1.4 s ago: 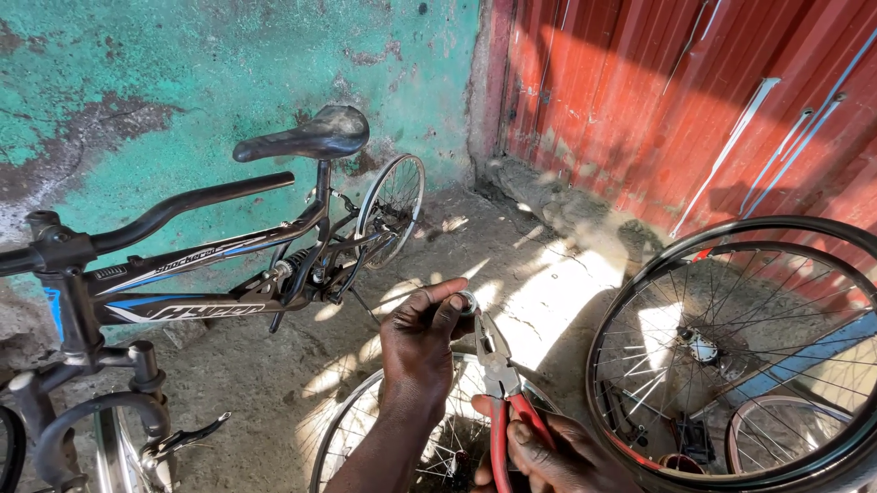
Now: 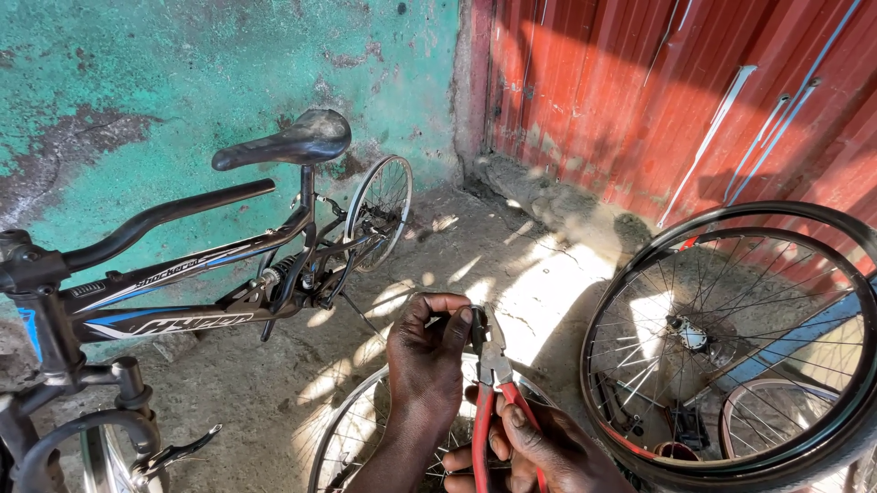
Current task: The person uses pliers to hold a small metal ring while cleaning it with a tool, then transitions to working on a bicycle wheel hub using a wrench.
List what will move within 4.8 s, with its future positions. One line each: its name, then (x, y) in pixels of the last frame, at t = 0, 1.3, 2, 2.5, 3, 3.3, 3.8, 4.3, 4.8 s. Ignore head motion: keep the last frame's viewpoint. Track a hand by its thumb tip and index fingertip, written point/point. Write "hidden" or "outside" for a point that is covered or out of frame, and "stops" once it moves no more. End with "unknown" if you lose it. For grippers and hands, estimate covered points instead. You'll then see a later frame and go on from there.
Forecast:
right hand: (516, 410)/(473, 393) (516, 406)/(482, 410) (514, 406)/(481, 403) (510, 405)/(473, 405) (531, 395)/(470, 398) (525, 386)/(475, 394) (523, 390)/(468, 394) (514, 410)/(473, 419) (522, 399)/(478, 391)

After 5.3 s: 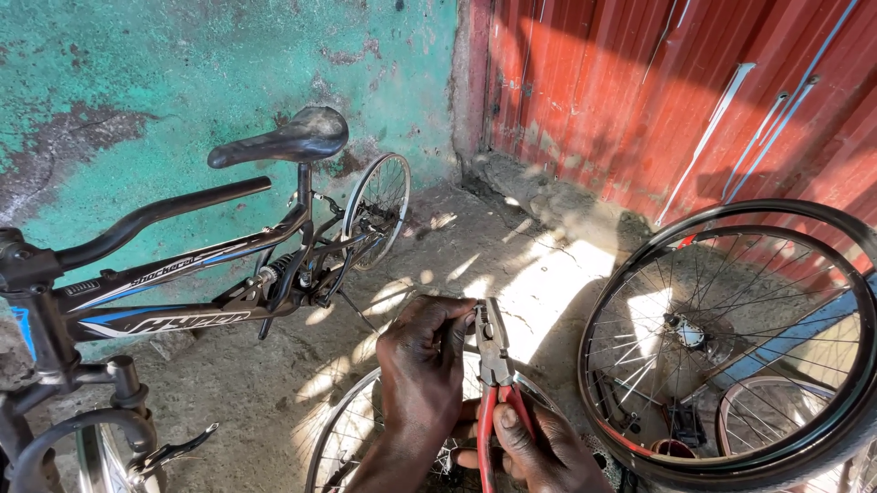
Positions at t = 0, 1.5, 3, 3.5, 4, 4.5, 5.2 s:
right hand: (508, 419)/(482, 399) (494, 411)/(472, 398) (532, 394)/(456, 394) (516, 397)/(463, 391) (539, 391)/(459, 389) (533, 382)/(460, 383) (518, 404)/(459, 412)

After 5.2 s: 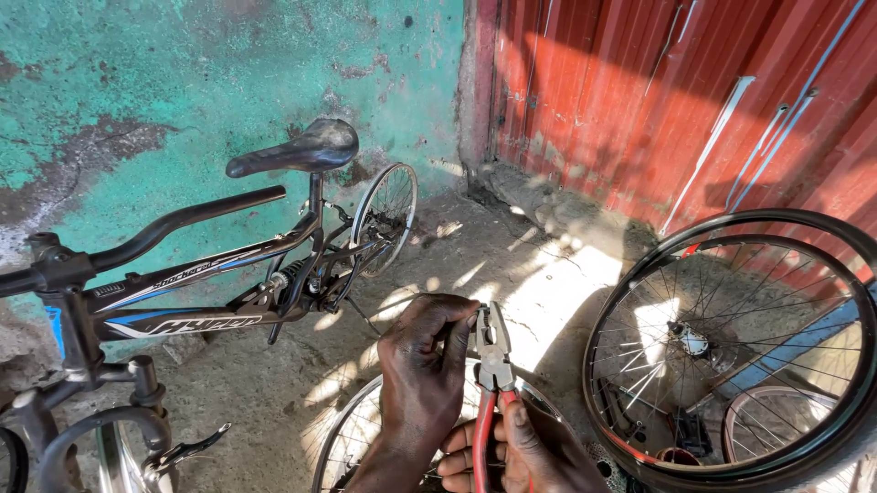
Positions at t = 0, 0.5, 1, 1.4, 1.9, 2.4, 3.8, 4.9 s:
red-handled pliers: (496, 382) (498, 383) (501, 379) (503, 379) (500, 382) (491, 386) outside (585, 448)
small metal ring: (482, 315) (485, 318) (482, 315) (487, 316) (482, 319) (466, 312) hidden (464, 447)
left hand: (470, 323)/(476, 310) (467, 328)/(481, 315) (473, 320)/(475, 314) (473, 323)/(480, 314) (474, 327)/(478, 327) (454, 314)/(461, 316) (440, 433)/(435, 449) (460, 438)/(465, 449)
right hand: (525, 408)/(466, 416) (493, 418)/(469, 410) (532, 395)/(458, 405) (510, 413)/(476, 399) (500, 423)/(479, 413) (488, 439)/(477, 416) outside (470, 450)/(469, 445)

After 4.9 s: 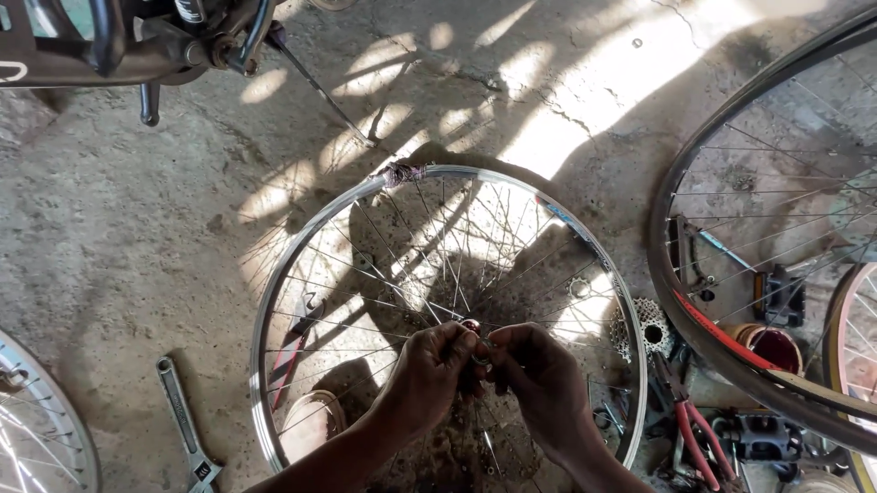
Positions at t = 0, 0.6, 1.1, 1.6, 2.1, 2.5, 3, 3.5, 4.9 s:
small metal ring: (481, 356) (455, 356) (479, 314) (472, 317) (474, 317) (472, 320) (470, 324) (468, 322) (462, 327)
left hand: (476, 341)/(482, 358) (453, 353)/(454, 381) (438, 382)/(436, 386) (438, 379)/(435, 387) (431, 335)/(431, 341) (439, 319)/(436, 321) (426, 346)/(425, 346) (426, 320)/(429, 314) (450, 324)/(427, 325)
right hand: (491, 362)/(488, 352) (459, 372)/(461, 359) (484, 328)/(485, 310) (477, 327)/(477, 309) (488, 323)/(488, 317) (481, 333)/(479, 324) (472, 337)/(478, 337) (467, 335)/(475, 335) (467, 330)/(471, 334)

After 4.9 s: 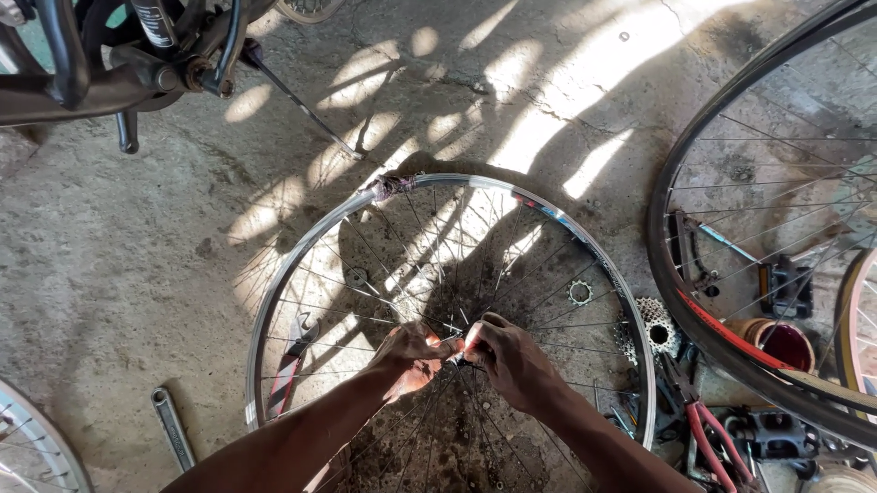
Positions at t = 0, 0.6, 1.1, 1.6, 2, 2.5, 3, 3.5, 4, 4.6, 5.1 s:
red-handled pliers: (696, 414) (696, 414) (696, 414) (696, 414) (721, 415) (768, 428) (768, 428) (765, 427) (777, 424) (522, 371) (482, 340)
silver socket wrench: hidden hidden hidden hidden hidden hidden (715, 429) (696, 421) stops
left hand: (450, 340)/(427, 341) (456, 349)/(432, 345) (459, 348)/(427, 333) (451, 345)/(433, 353) (463, 347)/(441, 350) (455, 345)/(436, 346) (460, 343)/(439, 349) (462, 342)/(443, 348) (465, 349)/(442, 352) (462, 344)/(432, 340) (461, 345)/(435, 340)
right hand: (466, 351)/(471, 356) (472, 354)/(483, 343) (472, 351)/(486, 336) (481, 367)/(477, 339) (699, 406)/(718, 405) (743, 436)/(783, 430) (697, 468)/(716, 466) (741, 427)/(777, 413) (777, 462)/(790, 426) (530, 395)/(526, 398) (500, 369)/(493, 313)

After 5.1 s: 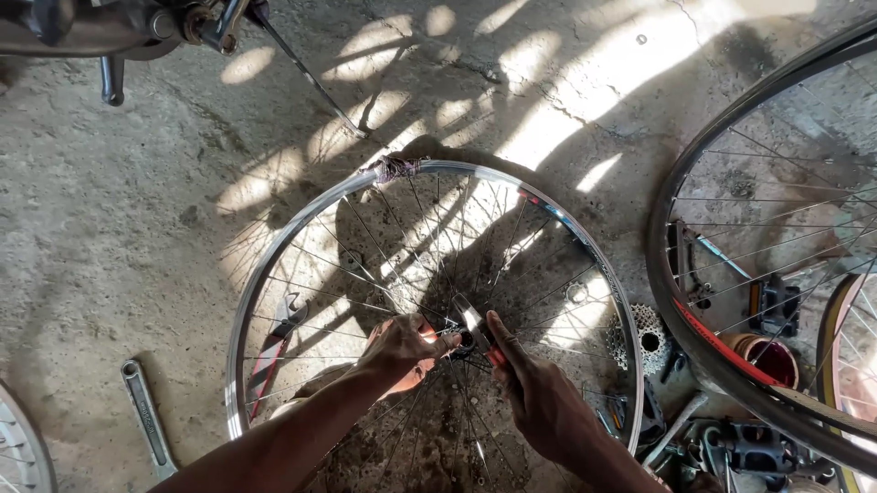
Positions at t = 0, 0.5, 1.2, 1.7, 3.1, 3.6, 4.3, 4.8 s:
red-handled pliers: (486, 342) (492, 341) (495, 345) (524, 351) (519, 373) (680, 447) (765, 457) (755, 473)
left hand: (459, 344)/(430, 336) (456, 346)/(429, 337) (453, 346)/(425, 338) (447, 333)/(425, 332) (438, 381)/(449, 333) (449, 386)/(461, 342) (389, 367)/(410, 363) (147, 330)/(146, 321)
right hand: (500, 372)/(497, 315) (505, 369)/(501, 318) (508, 372)/(502, 323) (515, 375)/(521, 333) (513, 395)/(518, 339) (666, 460)/(688, 443) (740, 479)/(752, 456) (644, 393)/(641, 366)

